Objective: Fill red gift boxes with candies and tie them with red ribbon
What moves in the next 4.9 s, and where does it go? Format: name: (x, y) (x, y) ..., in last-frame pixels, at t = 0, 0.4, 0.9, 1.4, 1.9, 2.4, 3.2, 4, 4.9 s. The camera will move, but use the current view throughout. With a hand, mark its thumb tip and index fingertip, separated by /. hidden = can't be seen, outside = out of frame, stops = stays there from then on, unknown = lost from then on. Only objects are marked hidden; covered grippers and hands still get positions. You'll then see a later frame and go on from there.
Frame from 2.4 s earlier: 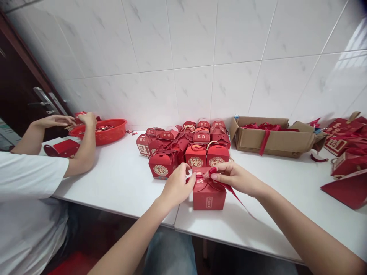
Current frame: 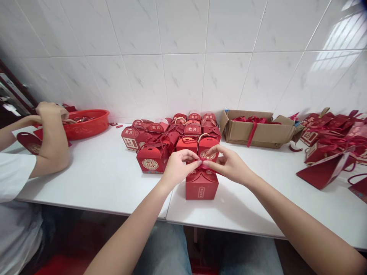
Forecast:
left hand: (203, 162)/(199, 161) (205, 163)/(202, 158) (200, 162)/(198, 161) (198, 166)/(203, 165) (198, 169)/(202, 169) (195, 169)/(202, 170) (190, 168)/(195, 168) (191, 166)/(195, 171) (201, 164)/(198, 169)
right hand: (204, 163)/(209, 158) (203, 164)/(204, 160) (203, 162)/(204, 159) (208, 150)/(209, 156) (215, 170)/(211, 168) (216, 173)/(213, 173) (216, 176)/(196, 167) (213, 175)/(195, 175) (216, 175)/(198, 171)

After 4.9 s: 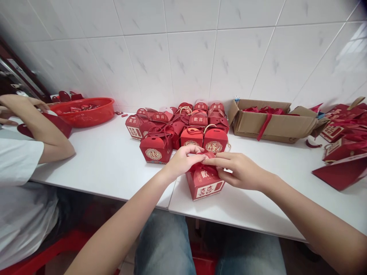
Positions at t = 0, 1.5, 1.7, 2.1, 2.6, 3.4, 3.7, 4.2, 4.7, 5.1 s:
red satin ribbon: (203, 162) (210, 163) (211, 162) (214, 160) (215, 166) stops
left hand: (205, 156)/(202, 162) (211, 163)/(208, 163) (213, 165)/(210, 165) (215, 162)/(211, 164) (213, 163)/(211, 163) (214, 165)/(208, 165) (215, 167)/(207, 165) (218, 169)/(208, 167) (212, 163)/(195, 170) (212, 164)/(209, 166)
right hand: (221, 169)/(202, 164) (222, 159)/(221, 154) (222, 158)/(221, 154) (225, 160)/(225, 154) (230, 181)/(229, 185) (241, 193)/(245, 198) (232, 181)/(232, 174) (217, 161)/(224, 171) (225, 165)/(229, 171) (227, 166)/(236, 167)

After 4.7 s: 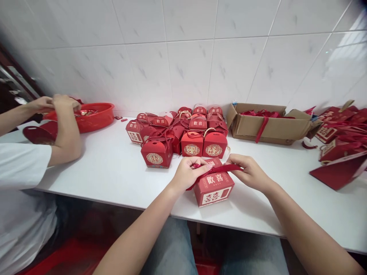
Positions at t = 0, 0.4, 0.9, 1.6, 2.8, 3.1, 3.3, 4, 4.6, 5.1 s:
red gift box with double-happiness label: (213, 186) (215, 186) (215, 190) (216, 188) (238, 168) (243, 165) (245, 164) (244, 164) (242, 163) (246, 157)
red satin ribbon: (213, 170) (217, 169) (228, 173) (227, 168) (236, 145) (243, 140) (248, 141) (248, 145) (249, 143) (254, 137)
left hand: (214, 166)/(197, 173) (215, 167)/(211, 169) (223, 166)/(216, 168) (220, 164)/(210, 170) (217, 153)/(212, 169) (223, 150)/(219, 160) (220, 154)/(217, 166) (217, 162)/(209, 168) (225, 174)/(216, 183) (219, 181)/(210, 182)
right hand: (227, 167)/(231, 174) (229, 168)/(238, 169) (234, 185)/(230, 183) (236, 194)/(227, 193) (222, 150)/(224, 154) (230, 145)/(232, 148) (231, 144)/(232, 146) (232, 143)/(233, 145) (232, 143)/(238, 147) (245, 169)/(229, 150)

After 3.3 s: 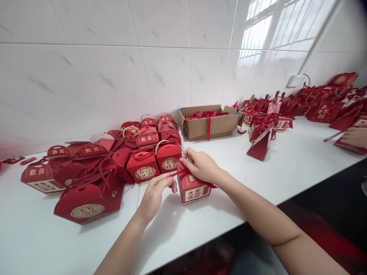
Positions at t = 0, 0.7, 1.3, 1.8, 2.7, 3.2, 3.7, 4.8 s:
red gift box with double-happiness label: (194, 186) (194, 185) (193, 184) (193, 182) (243, 147) (245, 138) hidden (253, 137)
red satin ribbon: (182, 170) (184, 175) (185, 172) (189, 163) (238, 136) (243, 127) hidden (256, 127)
red gift box with gold rope handle: (169, 157) (169, 157) (169, 157) (169, 157) (169, 157) (169, 157) (169, 157) (179, 186)
left hand: (173, 177)/(172, 192) (171, 188)/(163, 200) (182, 198)/(176, 213) (181, 205)/(173, 210) (181, 194)/(176, 204) (182, 193)/(180, 201) (178, 197)/(181, 203) (163, 191)/(174, 183)
right hand: (182, 160)/(185, 161) (183, 158)/(185, 160) (182, 159)/(190, 161) (199, 184)/(181, 168) (239, 150)/(233, 141) (238, 138)/(236, 134) unknown

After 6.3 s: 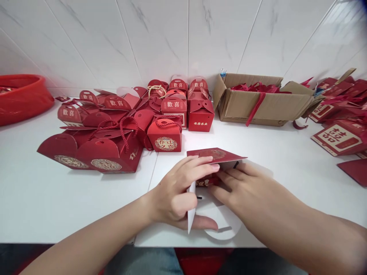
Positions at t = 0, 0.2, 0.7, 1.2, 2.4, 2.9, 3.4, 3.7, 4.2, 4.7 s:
red gift box with gold rope handle: (212, 187) (214, 183) (210, 182) (211, 186) (215, 195) (216, 195) (212, 186) (211, 182) (213, 180) (208, 168)
dark red candy packet: hidden hidden hidden (202, 190) (215, 214) (228, 173) (236, 147) hidden hidden hidden
orange-red candy packet: hidden hidden hidden (205, 181) (222, 203) (231, 165) (237, 143) stops
small red candy with white label: hidden hidden hidden (215, 175) (214, 182) (214, 180) (211, 181) (211, 180) hidden hidden
left hand: (215, 228)/(194, 214) (219, 227)/(194, 213) (217, 219)/(192, 203) (217, 229)/(188, 207) (218, 238)/(182, 215) (220, 242)/(186, 211) (214, 233)/(198, 181) (214, 230)/(203, 170) (225, 231)/(219, 214) (210, 206)/(212, 212)
right hand: (224, 193)/(212, 188) (222, 191)/(212, 179) (217, 198)/(214, 194) (221, 213)/(226, 212) (248, 226)/(242, 234) unknown

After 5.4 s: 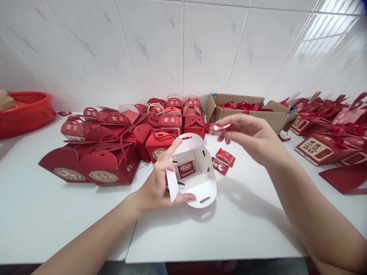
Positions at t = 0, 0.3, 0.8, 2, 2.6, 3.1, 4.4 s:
small red candy with white label: (217, 128) (238, 120) (241, 127) (317, 144) (321, 139) (352, 138) (357, 141)
left hand: (192, 198)/(177, 177) (191, 195)/(175, 174) (190, 192)/(175, 173) (192, 192)/(178, 174) stops
right hand: (225, 136)/(217, 128) (240, 119)/(241, 117) (243, 123)/(246, 124) (316, 142)/(314, 143) (331, 139)/(320, 137) (318, 140)/(310, 146) outside

